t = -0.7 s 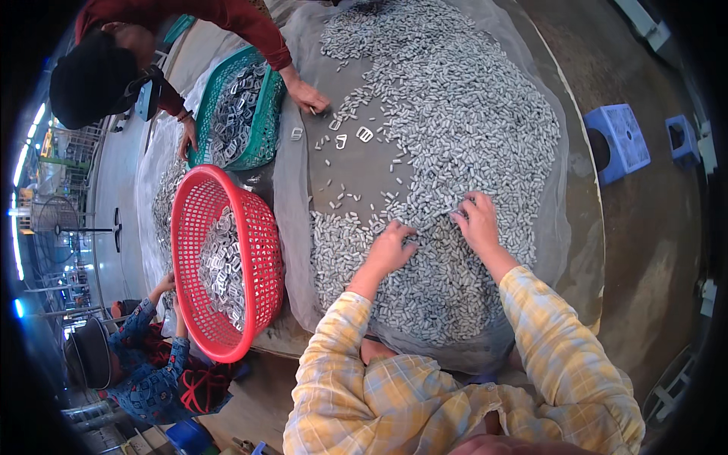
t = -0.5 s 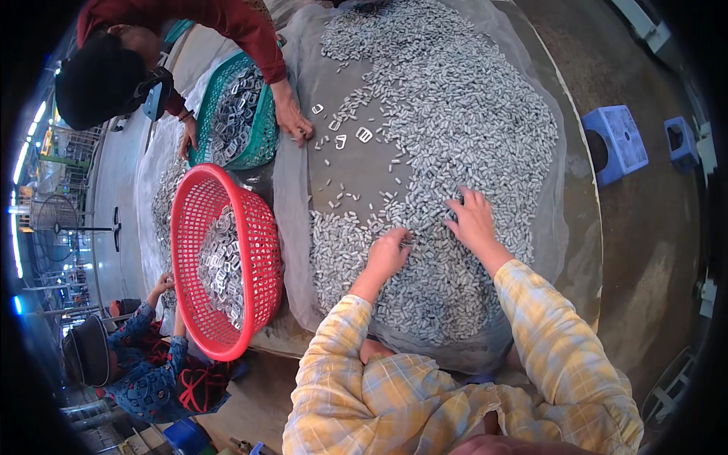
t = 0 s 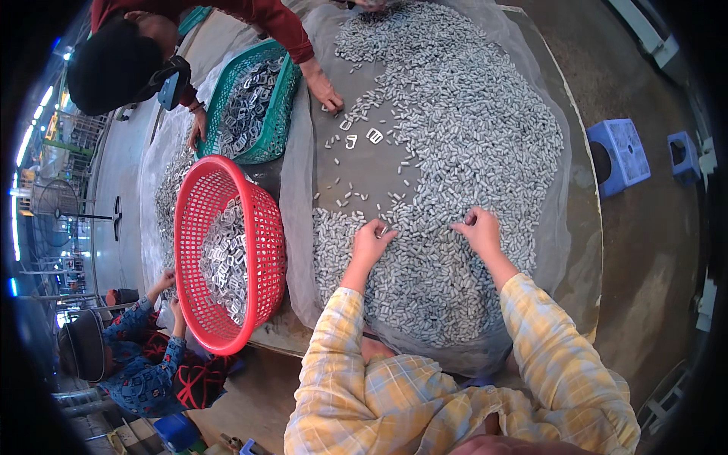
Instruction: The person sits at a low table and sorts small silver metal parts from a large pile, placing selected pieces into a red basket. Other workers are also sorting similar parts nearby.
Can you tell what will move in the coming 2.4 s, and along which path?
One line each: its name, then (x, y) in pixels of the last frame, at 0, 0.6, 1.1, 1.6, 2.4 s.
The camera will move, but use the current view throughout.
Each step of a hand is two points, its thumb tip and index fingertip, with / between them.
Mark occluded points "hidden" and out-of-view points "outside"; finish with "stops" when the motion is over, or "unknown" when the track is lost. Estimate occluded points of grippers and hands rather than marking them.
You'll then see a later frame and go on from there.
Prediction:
left hand: (396, 234)/(384, 231) (427, 244)/(423, 236) (417, 251)/(415, 239) (294, 254)/(273, 238) (337, 309)/(316, 301)
right hand: (455, 228)/(467, 222) (433, 225)/(435, 238) (427, 244)/(430, 249) (543, 238)/(567, 243) (536, 288)/(543, 281)

